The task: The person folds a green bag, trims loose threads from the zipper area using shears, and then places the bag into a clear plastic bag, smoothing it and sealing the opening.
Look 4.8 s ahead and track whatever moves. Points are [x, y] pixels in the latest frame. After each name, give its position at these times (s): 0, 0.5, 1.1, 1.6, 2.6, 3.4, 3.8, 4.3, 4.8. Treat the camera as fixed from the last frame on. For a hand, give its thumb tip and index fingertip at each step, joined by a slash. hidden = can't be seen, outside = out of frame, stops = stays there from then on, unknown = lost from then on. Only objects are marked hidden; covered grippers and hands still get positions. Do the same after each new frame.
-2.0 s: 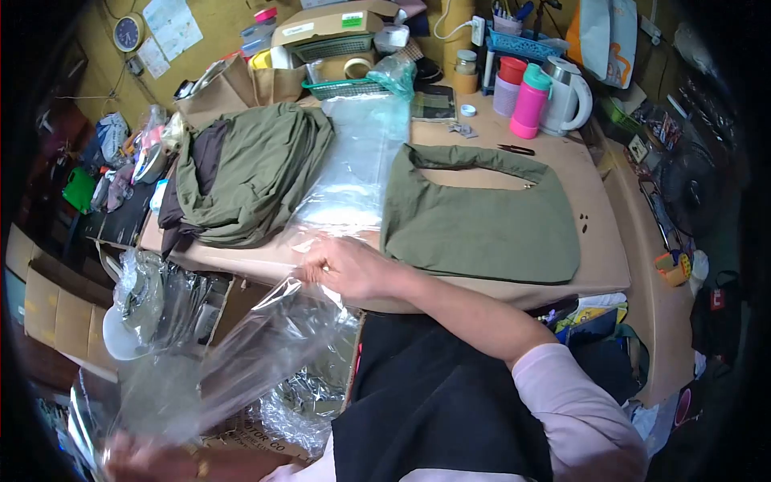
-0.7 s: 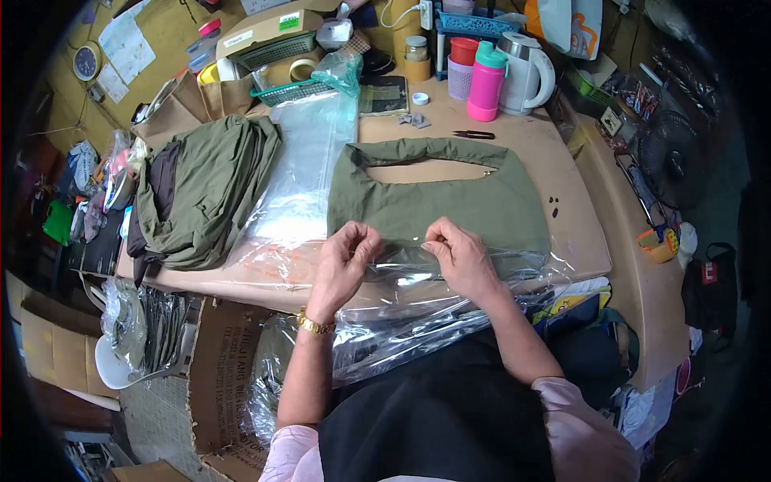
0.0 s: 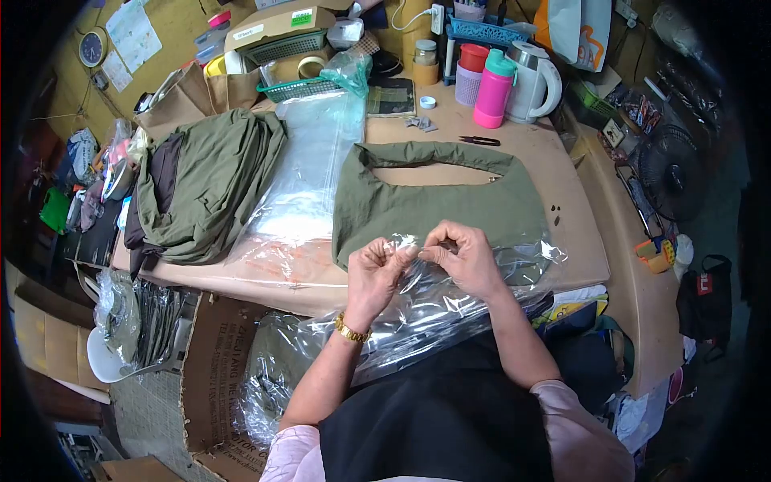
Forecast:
clear plastic bag: [422, 307] [427, 314] [426, 314] [380, 316] [390, 290] [373, 292] [407, 291] [394, 271] [365, 274]
left hand: [407, 242]/[404, 253] [399, 240]/[397, 257] [413, 264]/[414, 278] [261, 199]/[282, 207] [267, 257]/[276, 265] [245, 242]/[267, 237] [310, 282]/[324, 271] [280, 232]/[293, 231] [258, 217]/[280, 215]
right hand: [420, 252]/[428, 249] [420, 242]/[430, 254] [433, 229]/[439, 239] [484, 355]/[479, 340] [499, 274]/[492, 277] [480, 265]/[481, 271] [517, 239]/[498, 259] [505, 273]/[502, 270] [478, 307]/[481, 301]

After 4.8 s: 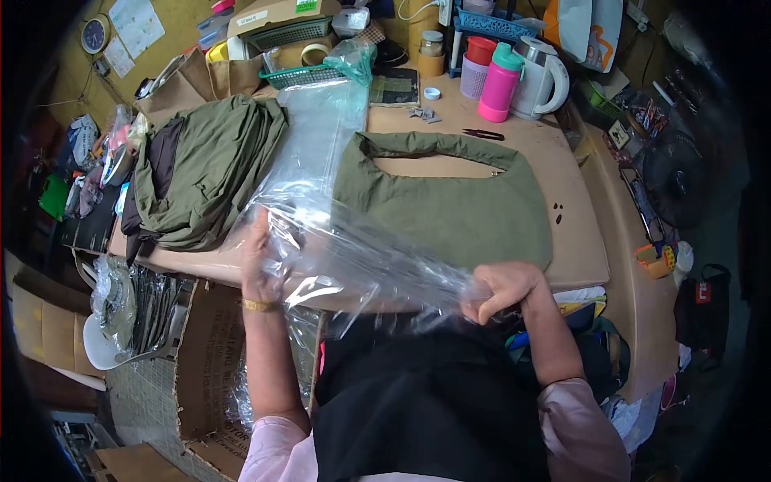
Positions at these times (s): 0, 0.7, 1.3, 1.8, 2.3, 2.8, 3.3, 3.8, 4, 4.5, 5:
olive green shoulder bag: [442, 212] [442, 212] [447, 222] [472, 222] [477, 236] [526, 179] [454, 170] [444, 233] [445, 228] [446, 245] [451, 231]
clear plastic bag: [361, 265] [273, 161] [349, 163] [337, 219] [338, 230] [391, 190] [459, 183] [412, 197] [421, 220] [428, 248] [458, 230]
left hand: [254, 204]/[277, 203] [162, 200]/[167, 184] [419, 236]/[390, 211] [293, 247]/[290, 235] [276, 284]/[272, 244] [300, 197]/[328, 113] [462, 252]/[532, 182] [401, 281]/[440, 216] [414, 320]/[435, 284] [483, 168]/[461, 149] [589, 306]/[598, 269]
right hand: [476, 303]/[479, 298] [504, 221]/[498, 182] [522, 284]/[506, 266] [439, 194]/[430, 179] [445, 223]/[435, 206] [554, 177]/[561, 156] [449, 104]/[449, 84] [398, 216]/[387, 188] [405, 195]/[413, 164] [385, 249]/[374, 182] [408, 211]/[407, 173]

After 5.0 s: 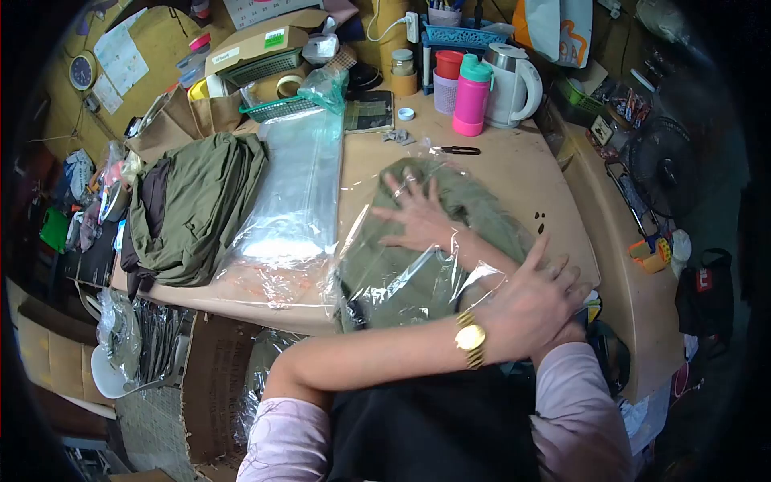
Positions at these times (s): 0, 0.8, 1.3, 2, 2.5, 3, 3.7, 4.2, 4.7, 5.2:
olive green shoulder bag: [424, 255] [450, 232] [441, 250] [408, 263] [407, 265] [427, 282] [421, 274] [417, 260] [425, 250] [388, 234]
clear plastic bag: [428, 255] [458, 246] [448, 270] [425, 273] [422, 274] [438, 286] [434, 276] [436, 262] [441, 257] [413, 249]
left hand: [565, 322]/[574, 283] [408, 331]/[424, 312] [374, 297]/[328, 250] [324, 274]/[299, 246] [318, 269]/[296, 248] [339, 287]/[318, 262] [344, 299]/[325, 269] [363, 320]/[340, 269] [360, 306]/[342, 264] [307, 261]/[286, 220]
right hand: [383, 238]/[381, 200] [374, 221]/[365, 194] [353, 262]/[336, 234] [425, 201]/[429, 176] [413, 214]/[407, 188] [435, 218]/[424, 194] [404, 209]/[407, 181] [390, 214]/[388, 181] [389, 215]/[387, 180] [408, 186]/[393, 152]

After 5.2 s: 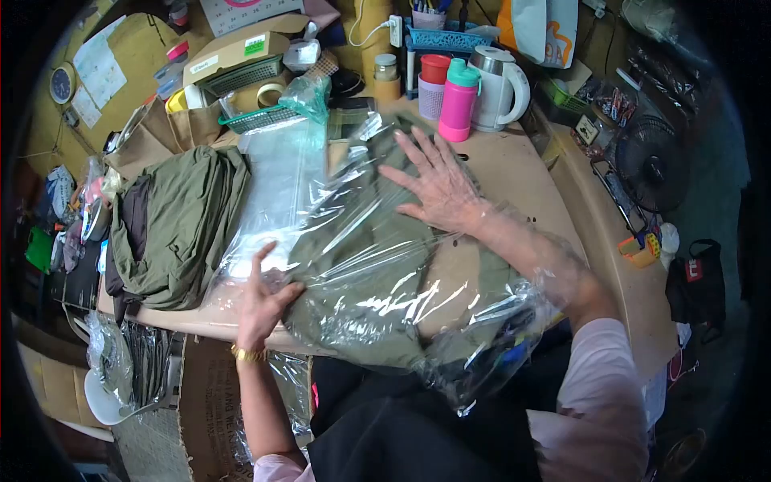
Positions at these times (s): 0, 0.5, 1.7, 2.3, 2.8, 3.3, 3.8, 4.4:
olive green shoulder bag: [383, 251] [388, 262] [358, 251] stops
clear plastic bag: [410, 265] [405, 273] [377, 260] [387, 260] [382, 253] [392, 253] [392, 247] [405, 249]
left hand: [301, 283]/[276, 241] [375, 273]/[347, 238] [376, 264]/[361, 231] [377, 266]/[350, 235] [384, 263]/[349, 237] [378, 264]/[345, 237] stops
right hand: [401, 199]/[386, 165] [400, 222]/[408, 182] [412, 241]/[407, 230] [480, 257]/[475, 265] [483, 215]/[496, 202] [439, 232]/[453, 194] [508, 205]/[506, 201] [583, 241]/[583, 241]

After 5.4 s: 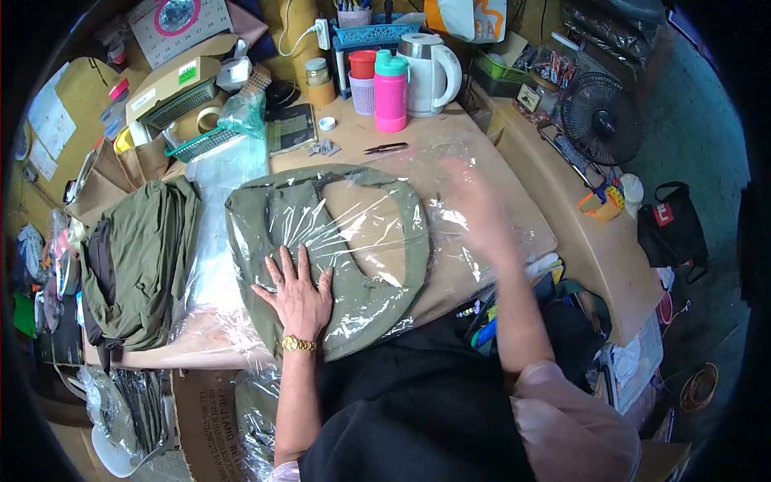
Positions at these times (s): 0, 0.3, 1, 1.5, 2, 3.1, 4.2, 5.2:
olive green shoulder bag: [308, 253] [308, 253] [281, 266] [264, 275] [272, 271] [269, 283] [250, 293] [247, 296]
clear plastic bag: [367, 245] [363, 245] [336, 252] [310, 259] [318, 263] [297, 256] [258, 272] [272, 282]
right hand: [461, 191]/[461, 170] [489, 178]/[509, 175] unknown

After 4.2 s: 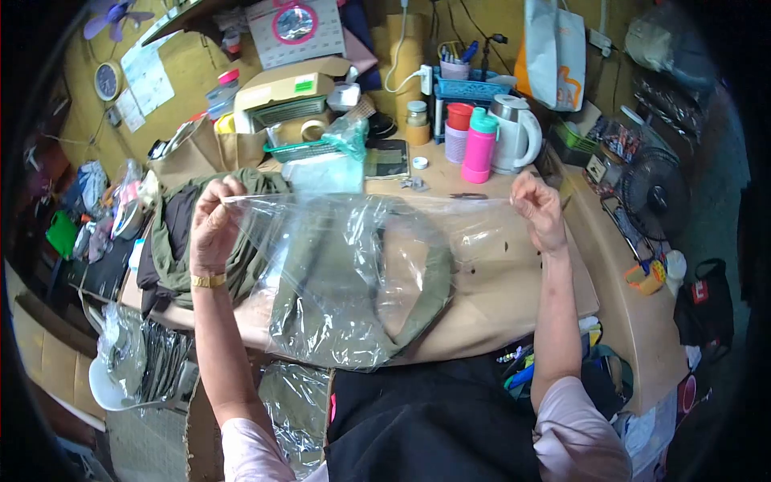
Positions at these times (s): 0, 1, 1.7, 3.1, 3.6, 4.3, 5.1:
clear plastic bag: [367, 263] [371, 276] [370, 283] stops
left hand: [225, 206]/[229, 203] [396, 250]/[382, 181] [414, 263]/[419, 256] [432, 286]/[417, 245] [429, 279]/[424, 264] [430, 287]/[427, 279] [434, 290]/[437, 274]
right hand: [513, 202]/[519, 202] [449, 204]/[448, 197] [429, 225]/[404, 222] [434, 256]/[431, 250] [426, 265]/[425, 258] [432, 266]/[438, 266] [442, 274]/[438, 280]

